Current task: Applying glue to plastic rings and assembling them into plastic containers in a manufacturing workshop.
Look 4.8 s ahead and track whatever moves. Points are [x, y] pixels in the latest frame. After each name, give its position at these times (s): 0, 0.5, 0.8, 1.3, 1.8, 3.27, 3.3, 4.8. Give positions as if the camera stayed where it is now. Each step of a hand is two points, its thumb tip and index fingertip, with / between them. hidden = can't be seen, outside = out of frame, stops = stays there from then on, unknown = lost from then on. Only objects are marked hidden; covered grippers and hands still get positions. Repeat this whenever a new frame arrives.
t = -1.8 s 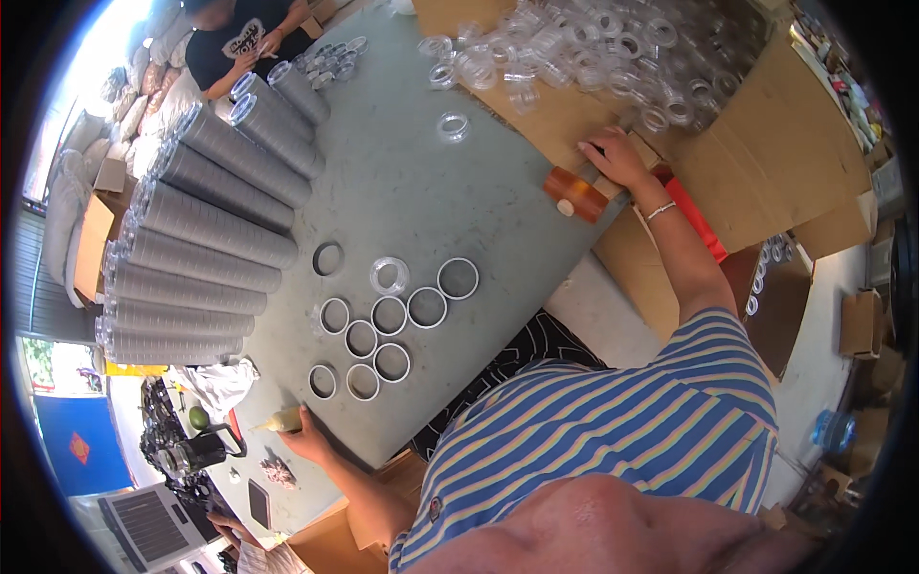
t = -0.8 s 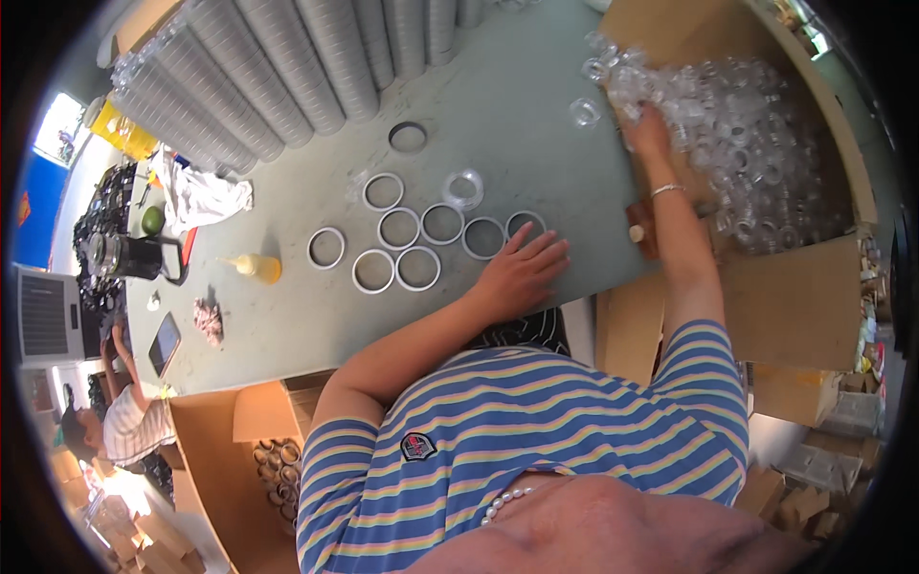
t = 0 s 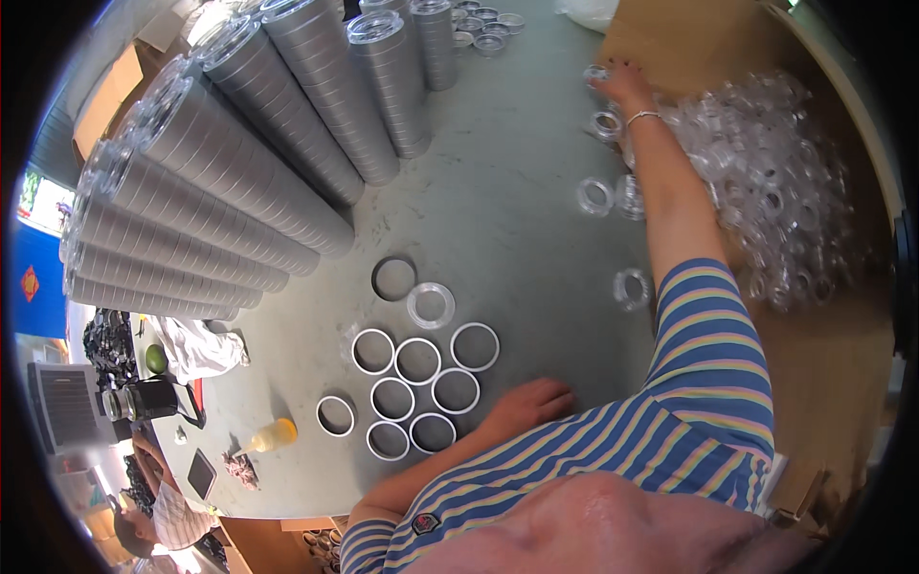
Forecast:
silver ring: [455, 390] [455, 390] [455, 390] [455, 390] [455, 390] [455, 390] [455, 390] [463, 457]
clear plastic ring: [595, 197] [595, 197] [581, 239] [540, 392] [533, 390] [473, 471] [470, 469] [463, 456]
clear plastic ring: hidden hidden hidden [578, 366] [530, 430] stops
left hand: [560, 421]/[573, 401] [556, 418]/[570, 395] [558, 385]/[548, 346] [564, 381]/[510, 317] [561, 408]/[532, 346] [489, 461]/[452, 433] [487, 460]/[450, 431] [474, 467]/[447, 434]
right hand: [592, 81]/[609, 59] [591, 105]/[589, 76] [568, 172]/[557, 137] [561, 339]/[532, 311] [595, 81]/[614, 62] [539, 377]/[552, 360] [539, 375]/[551, 357] [484, 463]/[461, 429]

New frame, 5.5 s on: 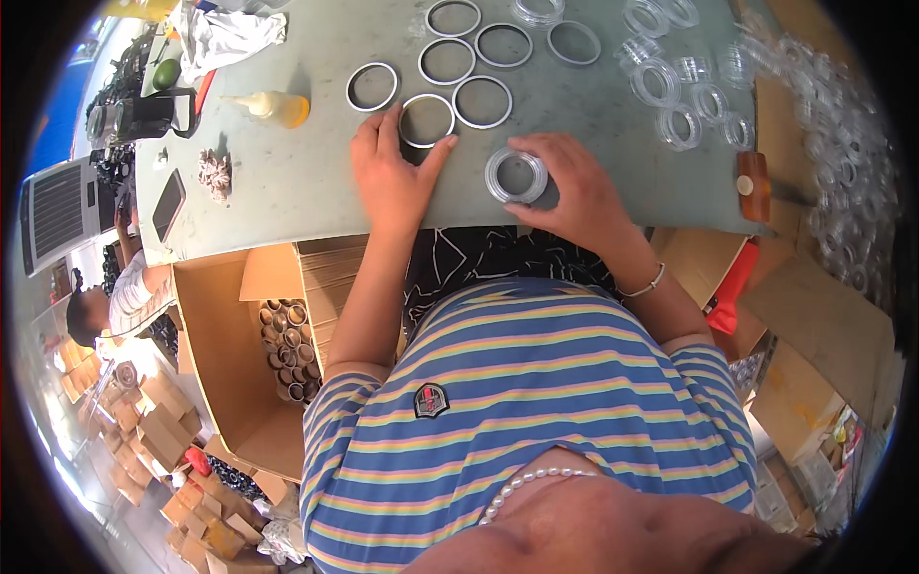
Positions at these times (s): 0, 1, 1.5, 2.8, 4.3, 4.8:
silver ring: [425, 121] [518, 180] [516, 178] hidden hidden hidden
silver ring: [481, 102] [481, 102] [481, 102] [520, 177] hidden hidden
silver ring: [372, 86] [372, 86] [372, 86] [372, 86] [521, 174] [515, 174]
clear plastic ring: [678, 126] [678, 126] [680, 127] [521, 177] hidden hidden
clear plastic ring: [655, 82] [655, 82] [655, 82] [655, 82] [522, 174] [519, 173]
left hand: [446, 139]/[398, 107] [526, 217]/[511, 148] [504, 191]/[472, 133] [527, 223]/[508, 145] [527, 211]/[518, 136] [534, 214]/[514, 141]
right hand: [517, 208]/[519, 142] [541, 210]/[540, 158] [660, 131]/[702, 119] [535, 214]/[540, 153] [543, 212]/[547, 136] [591, 98]/[606, 52]

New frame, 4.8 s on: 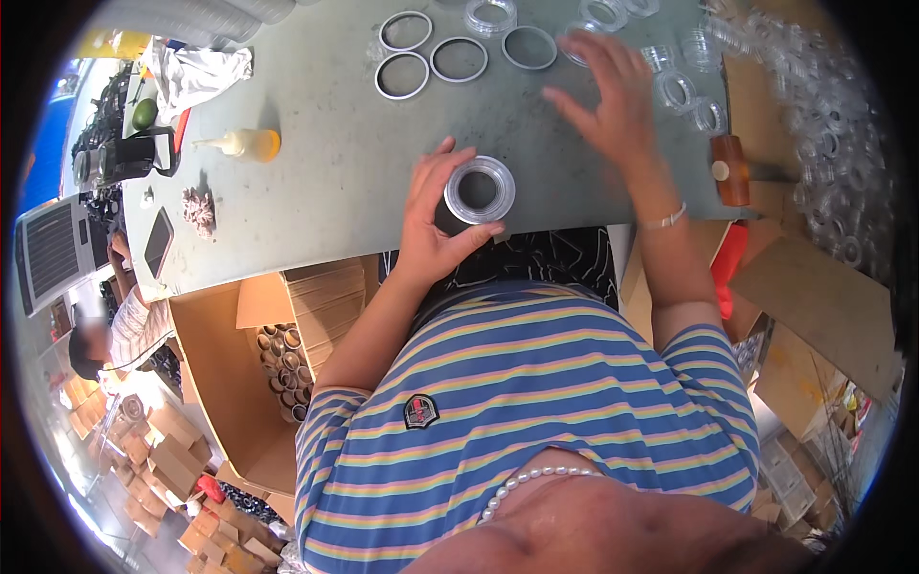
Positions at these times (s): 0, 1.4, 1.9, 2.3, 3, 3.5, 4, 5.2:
silver ring: [528, 47] [541, 48] [484, 189] [475, 190] hidden hidden hidden hidden
silver ring: [402, 75] [402, 75] [402, 75] [402, 75] [403, 76] [476, 191] [476, 191] hidden
clear plastic ring: [582, 43] [477, 194] [471, 194] [472, 191] hidden hidden hidden hidden
left hand: [502, 226]/[474, 157] [517, 242]/[474, 142] [500, 233]/[465, 148] [496, 229]/[460, 155] [429, 88]/[381, 56] [504, 227]/[479, 147] [508, 228]/[474, 157] [521, 246]/[473, 146]
right hand: [549, 102]/[559, 54] [534, 74]/[557, 30] [503, 219]/[485, 147] [524, 188]/[530, 115] [484, 236]/[471, 149] [512, 222]/[508, 145] [509, 197]/[515, 142] [461, 82]/[484, 34]

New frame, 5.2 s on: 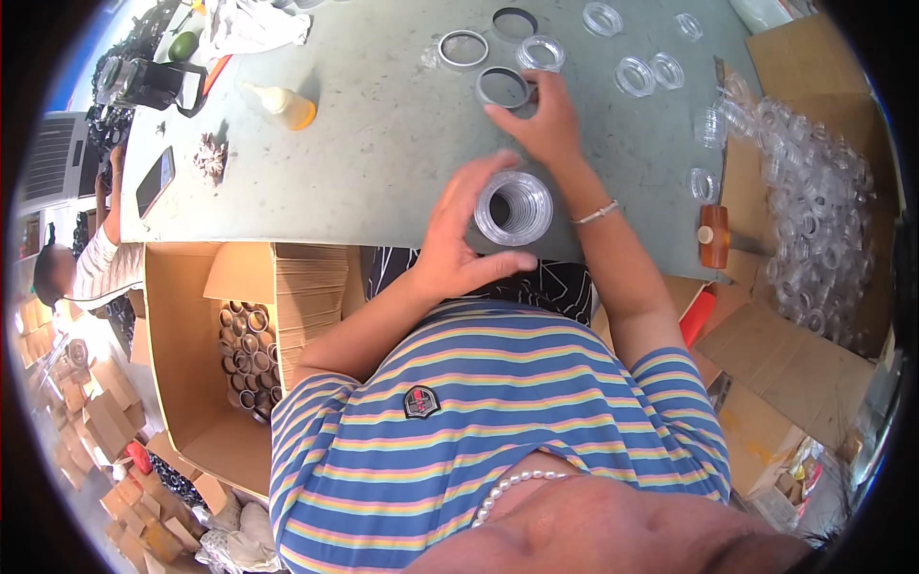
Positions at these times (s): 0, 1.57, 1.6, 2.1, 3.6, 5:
silver ring: [462, 49] [454, 49] [455, 52] [519, 208] hidden hidden
clear plastic ring: [540, 55] [513, 207] [516, 206] hidden hidden hidden
clear plastic ring: [635, 76] [635, 76] [635, 76] [635, 76] [620, 177] hidden
clear plastic ring: [666, 70] [666, 70] [666, 70] [666, 70] [666, 70] [509, 218]
left hand: [532, 263]/[511, 164] [475, 73]/[442, 33] [475, 75]/[442, 35] [520, 252]/[522, 162] [513, 44]/[484, 3] [506, 265]/[497, 165]
right hand: [497, 108]/[528, 71] [516, 252]/[525, 157] [516, 254]/[525, 157] [534, 250]/[544, 163] [594, 221]/[626, 147] [509, 265]/[541, 171]

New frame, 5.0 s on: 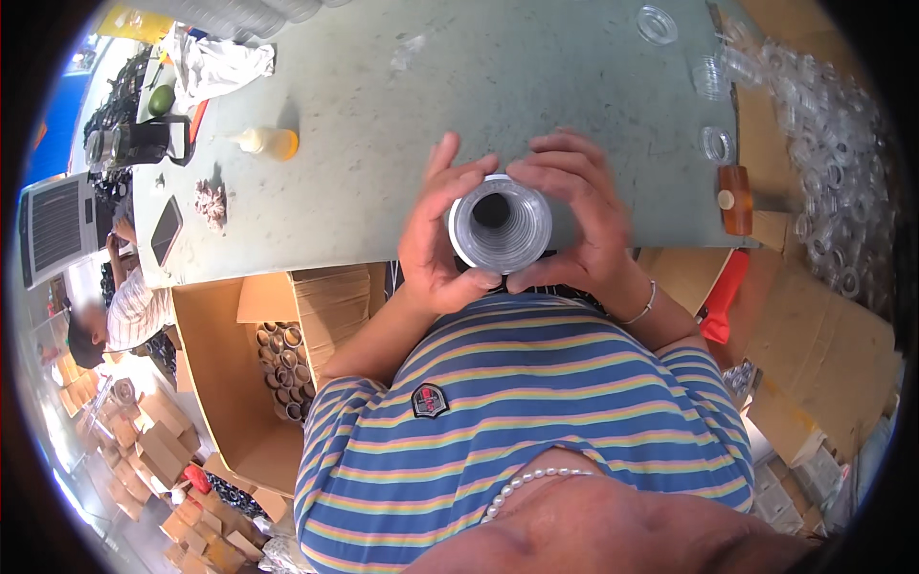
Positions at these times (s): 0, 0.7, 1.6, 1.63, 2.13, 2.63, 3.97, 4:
orange-headed mallet: [735, 199] [732, 196] [808, 216] [696, 221] [554, 31] [628, 96] [622, 107] [624, 103]
stack of silver and clear rings: [500, 224] [476, 170] [490, 129] [494, 126] [501, 124] [486, 123] [422, 137] [423, 132]
left hand: [499, 279]/[476, 172] [500, 226]/[478, 173] [539, 177]/[496, 89] [538, 177]/[491, 92] [541, 174]/[495, 94] [534, 163]/[481, 87] [464, 193]/[359, 92] [467, 188]/[372, 92]
right hand: [502, 278]/[520, 175] [761, 225]/[765, 196] [686, 211]/[700, 139] [636, 212]/[655, 132] [605, 71]/outside [643, 123]/[658, 100] [640, 128]/[663, 93] [646, 130]/[666, 99]

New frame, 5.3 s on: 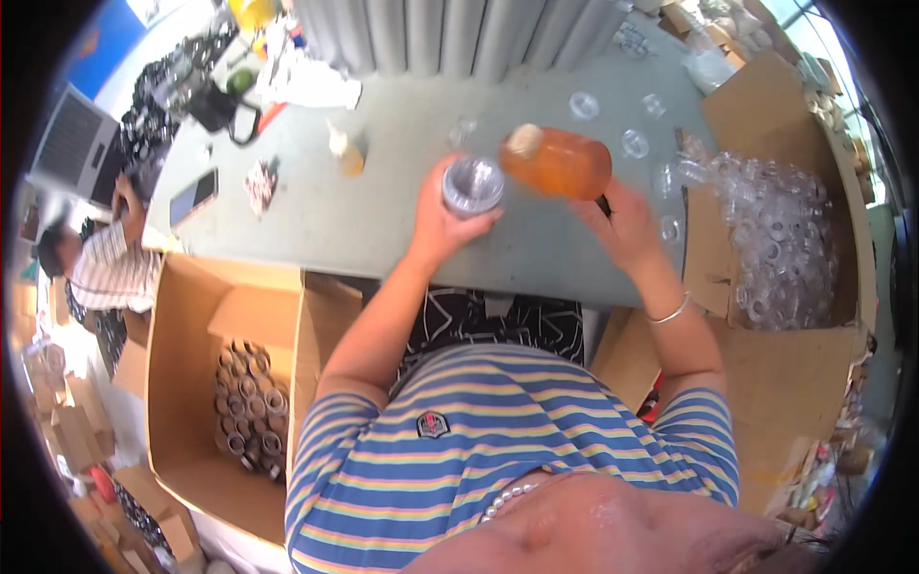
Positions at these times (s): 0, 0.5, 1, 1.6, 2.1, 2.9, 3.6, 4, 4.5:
orange-headed mallet: [557, 162] [579, 183] stops
stack of silver and clear rings: [472, 189] [456, 196] [442, 202] [538, 238] [532, 260] [496, 230] [491, 200] [607, 88] [595, 58]
left hand: [498, 213]/[469, 161] [480, 216]/[441, 151] [429, 178]/[414, 142] [397, 84]/[539, 60] [363, 175]/[464, 84] [400, 237]/[442, 112] [457, 175]/[459, 134] [512, 147]/[504, 133] [529, 172]/[528, 157]
right hand: [566, 206]/[572, 177] [555, 214]/[572, 186] [447, 255]/[466, 203] [614, 310]/[503, 255] [532, 327]/[611, 298] [496, 278]/[564, 227] [479, 253]/[501, 209] [582, 129]/[607, 109] [577, 84]/[596, 73]

